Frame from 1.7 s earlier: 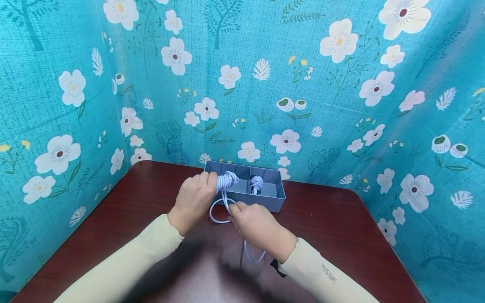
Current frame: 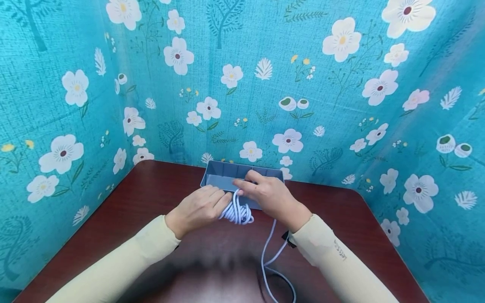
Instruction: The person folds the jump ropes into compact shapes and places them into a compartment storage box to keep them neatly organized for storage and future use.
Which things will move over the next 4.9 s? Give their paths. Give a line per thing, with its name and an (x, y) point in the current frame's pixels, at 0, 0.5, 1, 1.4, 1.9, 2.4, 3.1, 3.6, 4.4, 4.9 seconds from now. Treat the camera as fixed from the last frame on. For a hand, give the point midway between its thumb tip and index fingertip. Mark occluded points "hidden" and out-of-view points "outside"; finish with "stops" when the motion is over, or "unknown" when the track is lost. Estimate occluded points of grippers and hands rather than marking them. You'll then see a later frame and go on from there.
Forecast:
lavender jump rope: (236, 212) (230, 204) (227, 185) (221, 175) (222, 182) (226, 193) (234, 211) (236, 218) (233, 201) (231, 187)
left hand: (232, 197) (229, 191) (221, 178) (212, 169) (212, 175) (217, 184) (229, 199) (229, 202) (227, 190) (224, 182)
right hand: (238, 189) (231, 201) (227, 213) (229, 217) (235, 212) (238, 207) (243, 191) (243, 190) (230, 204) (222, 219)

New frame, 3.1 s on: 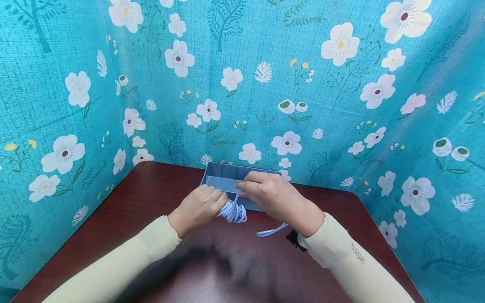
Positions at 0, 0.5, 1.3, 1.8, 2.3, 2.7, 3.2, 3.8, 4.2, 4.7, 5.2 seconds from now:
lavender jump rope: (233, 212) (235, 219) (232, 202) (230, 188) (219, 175) (217, 176) (227, 189) (237, 207) (236, 217) (238, 214) (235, 201)
left hand: (228, 200) (228, 203) (226, 191) (224, 183) (209, 170) (208, 169) (218, 183) (229, 194) (232, 202) (232, 199) (230, 190)
right hand: (242, 193) (242, 192) (229, 205) (221, 220) (220, 233) (231, 208) (237, 201) (243, 183) (248, 188) (240, 200) (236, 206)

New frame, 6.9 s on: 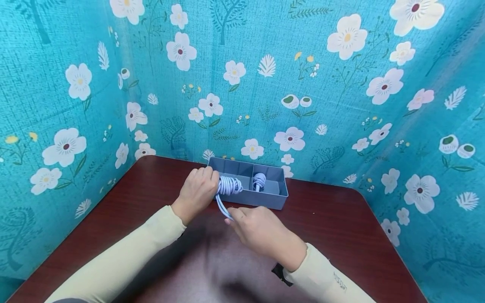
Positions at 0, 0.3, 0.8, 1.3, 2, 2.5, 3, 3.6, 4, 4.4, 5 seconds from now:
lavender jump rope: (228, 186) (231, 194) (240, 209) (241, 214) (239, 192) (238, 188) (231, 176) (235, 172) (237, 172) (237, 171) (244, 166)
left hand: (218, 180) (222, 186) (231, 197) (235, 200) (233, 185) (231, 183) (224, 171) (226, 169) (230, 174) (233, 177) (224, 181)
right hand: (231, 219) (240, 206) (249, 186) (257, 178) (253, 188) (246, 195) (241, 188) (243, 176) (245, 172) (248, 169) (258, 163)

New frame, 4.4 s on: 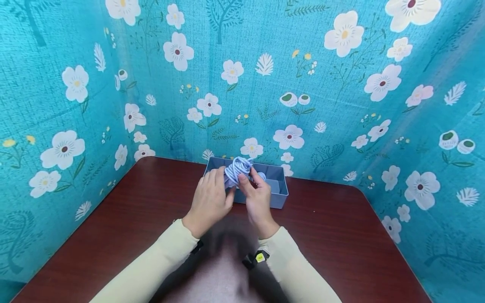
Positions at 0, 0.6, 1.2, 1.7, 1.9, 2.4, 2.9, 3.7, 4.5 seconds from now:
lavender jump rope: (236, 172) (244, 167) (242, 168) (239, 166) (238, 166) (233, 162) (229, 163) (224, 163) (216, 172)
left hand: (233, 178) (223, 182) (206, 180) (206, 178) (206, 178) (207, 180) stops
right hand: (248, 169) (258, 163) (255, 163) (252, 160) (250, 160) (244, 156) (240, 156) (232, 157) (223, 169)

